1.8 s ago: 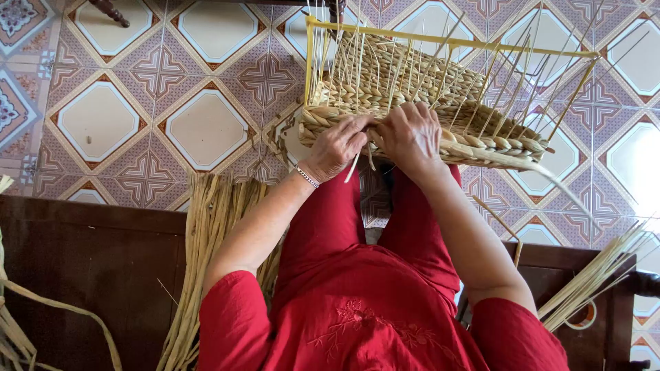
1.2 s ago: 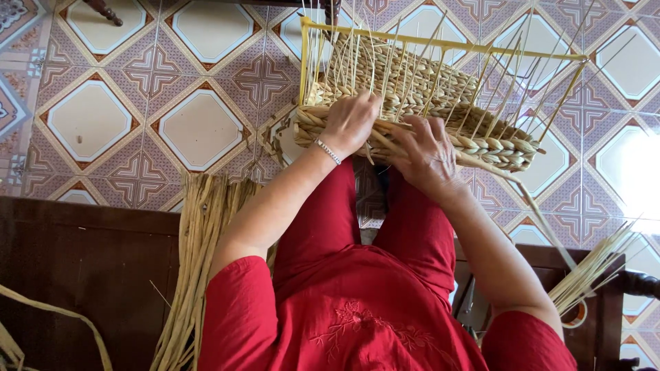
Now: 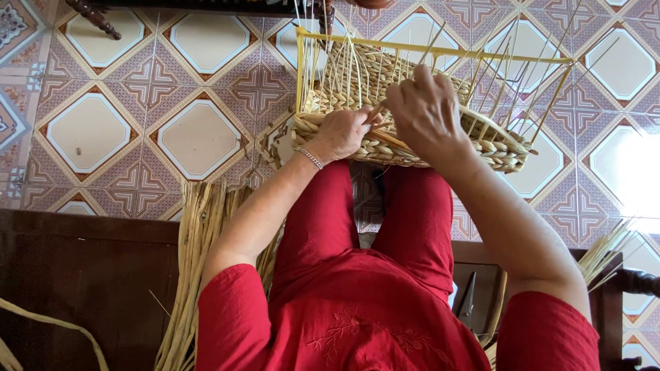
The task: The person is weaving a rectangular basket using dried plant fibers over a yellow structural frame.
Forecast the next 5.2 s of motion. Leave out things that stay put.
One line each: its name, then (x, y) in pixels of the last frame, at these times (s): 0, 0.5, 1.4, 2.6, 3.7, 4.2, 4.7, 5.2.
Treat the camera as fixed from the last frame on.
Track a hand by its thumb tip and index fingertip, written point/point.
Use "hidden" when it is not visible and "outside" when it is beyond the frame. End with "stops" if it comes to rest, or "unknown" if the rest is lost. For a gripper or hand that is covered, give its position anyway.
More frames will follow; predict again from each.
pale dried fiber strand: (483, 121) (427, 148) (478, 137) (470, 155) (448, 167) (454, 176) (463, 189) (463, 189)
long bent dried fiber strand: (418, 185) (418, 185) (418, 185) (418, 185) (418, 185) (414, 157) (533, 109) (499, 176)
left hand: (373, 124)/(376, 118) (375, 135)/(375, 120) (378, 124)/(374, 118) (382, 125)/(386, 114) (376, 110)/(370, 108) (369, 103)/(385, 74) (377, 144)/(390, 128) (394, 122)/(391, 117)
right hand: (381, 96)/(401, 103) (402, 96)/(399, 102) (390, 126)/(400, 101) (396, 126)/(396, 118) (385, 131)/(390, 131) (411, 163)/(419, 164) (423, 107)/(431, 114) (431, 124)/(433, 118)

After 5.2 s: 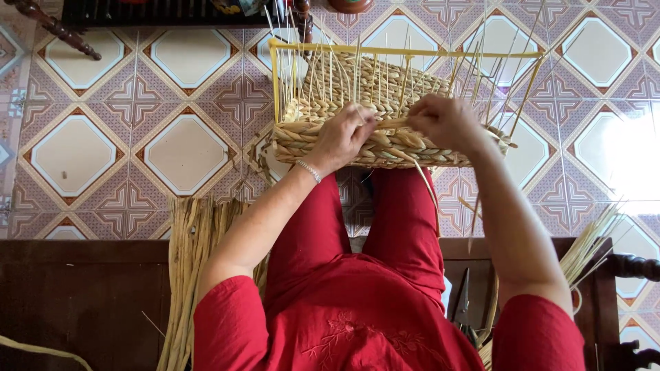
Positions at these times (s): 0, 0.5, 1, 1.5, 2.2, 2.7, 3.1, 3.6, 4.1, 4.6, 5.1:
pale dried fiber strand: (421, 175) (421, 175) (445, 151) (462, 135) (443, 125) (466, 150) (485, 158) (477, 153) (469, 155) stops
long bent dried fiber strand: (476, 170) (469, 177) (474, 165) (459, 192) (459, 192) (459, 192) (398, 149) (389, 149) (384, 148) (447, 200) (447, 200)
long tapered dried fiber strand: hidden hidden hidden hidden hidden hidden hidden hidden hidden (310, 189) (441, 168)
left hand: (374, 124)/(371, 119) (367, 116)/(363, 110) (375, 123)/(381, 124) (379, 143)/(381, 135) (378, 127)/(374, 130) (377, 138)/(374, 134) (378, 115)/(381, 104) (331, 107)/(334, 99) (232, 230)/(236, 225) (310, 193)/(304, 190) (368, 129)/(366, 120)
right hand: (411, 123)/(413, 117) (389, 133)/(403, 134) (402, 143)/(407, 143) (414, 108)/(420, 116) (420, 127)/(423, 127) (386, 132)/(403, 130) (394, 134)/(407, 136) (394, 135)/(389, 127) (389, 133)/(388, 127) (378, 147)/(378, 145) (605, 110)/(591, 98)

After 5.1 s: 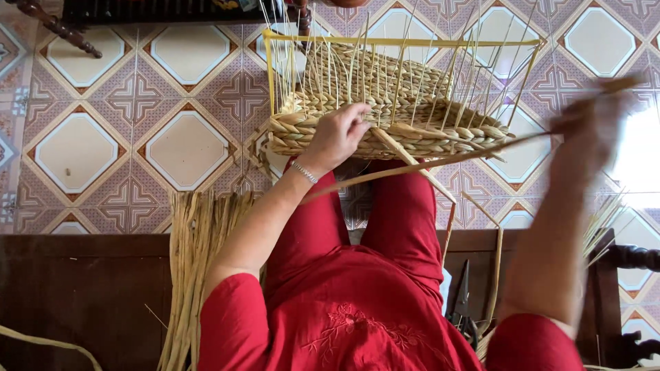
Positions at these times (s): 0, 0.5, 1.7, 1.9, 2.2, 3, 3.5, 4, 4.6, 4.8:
long bent dried fiber strand: (445, 193) (445, 193) (445, 193) (445, 193) (445, 193) (445, 193) (445, 193) (445, 193) (445, 193) (500, 196)
long tapered dried fiber strand: (443, 162) (492, 156) (472, 132) (517, 51) (414, 46) (414, 66) (412, 93) (423, 109) (533, 162) (526, 166)
left hand: (370, 123)/(368, 114) (377, 127)/(372, 124) (390, 124)/(394, 124) (398, 120)/(399, 113) (391, 104)/(386, 100) (402, 108)/(388, 121) (404, 104)/(389, 116) (399, 106)/(390, 107) (404, 106)/(404, 77) (394, 104)/(394, 112)
right hand: (610, 102)/(596, 89) (416, 122)/(424, 123) (444, 133)/(450, 137) (436, 84)/(438, 91) (405, 105)/(402, 96) (439, 108)/(439, 94) (462, 127)/(449, 129) (464, 136)/(455, 136) (465, 170)/(468, 163) (426, 167)/(441, 147)

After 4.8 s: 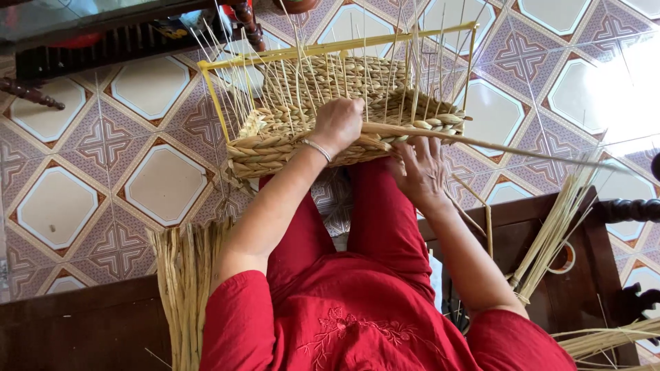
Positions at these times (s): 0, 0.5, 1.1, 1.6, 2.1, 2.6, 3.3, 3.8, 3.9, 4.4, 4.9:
long bent dried fiber strand: (459, 182) (492, 130) (467, 164) (480, 144) hidden hidden (467, 188) stops
long tapered dried fiber strand: (485, 145) (412, 194) (412, 194) (412, 194) (397, 170) (533, 109) (424, 117) (488, 120) (435, 129) (462, 126) (464, 165)
left hand: (350, 107)/(351, 115) (361, 146)/(374, 125) (371, 134)/(369, 120) (361, 132)/(360, 135) (365, 113)/(375, 105) (381, 151)/(390, 127) (388, 130)/(385, 109) (373, 125)/(371, 132) (382, 122)/(376, 123) (386, 116)/(387, 116) (392, 140)/(400, 123)
right hand: (388, 165)/(397, 143) (400, 104)/(395, 105) (417, 121)/(418, 134) (380, 129)/(397, 127) (386, 177)/(395, 156) (416, 112)/(417, 106) (427, 111)/(423, 119) (392, 126)/(415, 122) (395, 133)/(416, 134) (405, 155)/(418, 143) (400, 128)/(410, 118)

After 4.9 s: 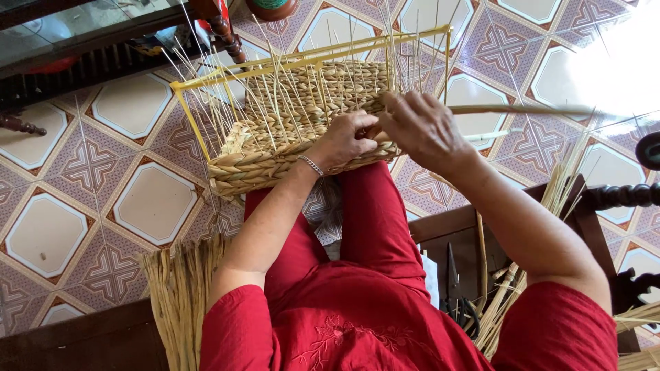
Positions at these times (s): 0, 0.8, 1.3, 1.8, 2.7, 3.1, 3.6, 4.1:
long tapered dried fiber strand: (474, 137) (474, 137) (474, 137) (418, 154) (517, 67) (517, 54) (449, 120) (476, 137)
left hand: (375, 143)/(382, 124) (391, 152)/(373, 143) (380, 129)/(376, 122) (381, 118)/(372, 105) (397, 143)/(394, 135) (403, 139)/(394, 128) (386, 122)/(393, 120) (390, 121)/(382, 121)
right hand: (381, 131)/(389, 120) (400, 121)/(417, 132) (388, 129)/(412, 129) (406, 137)/(411, 140) (413, 100)/(420, 99) (408, 99)/(430, 98) (436, 120)/(436, 122) (404, 132)/(424, 135)

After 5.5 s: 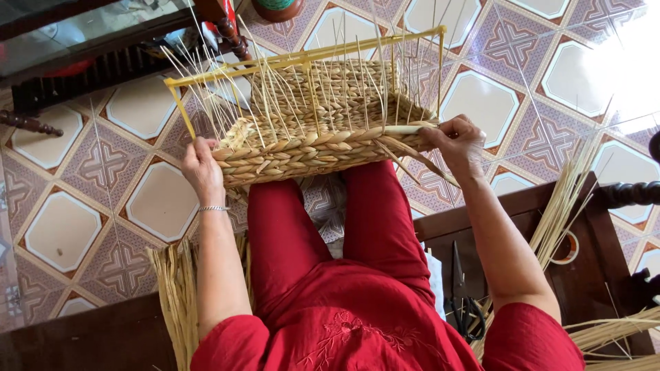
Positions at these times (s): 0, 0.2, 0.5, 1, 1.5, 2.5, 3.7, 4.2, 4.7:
woven basket with yellow frame: (318, 115) (312, 116) (314, 119) (309, 116) (303, 116) (301, 119) stops
long bent dried fiber strand: (433, 167) (433, 167) (433, 167) (433, 167) (411, 162) (547, 152) (484, 165) (486, 149) hidden
long tapered dried fiber strand: (412, 130) (404, 134) (405, 138) (408, 131) (457, 126) (441, 167) (441, 167) (410, 163) (503, 118)
left hand: (199, 136)/(212, 141) (185, 136)/(201, 142) (204, 130)/(182, 122) (373, 125)/(370, 127) (367, 113)/(370, 110) (400, 146)/(392, 131) (382, 120)/(373, 117) (382, 116)/(382, 120) (403, 151)/(390, 137)
right hand: (424, 131)/(436, 138) (417, 132)/(429, 140) (420, 134)/(430, 139) (423, 133)/(432, 132) (387, 165)/(400, 145) (405, 127)/(409, 130) (390, 136)/(413, 136) (411, 172)/(420, 160) (430, 102)/(433, 110)

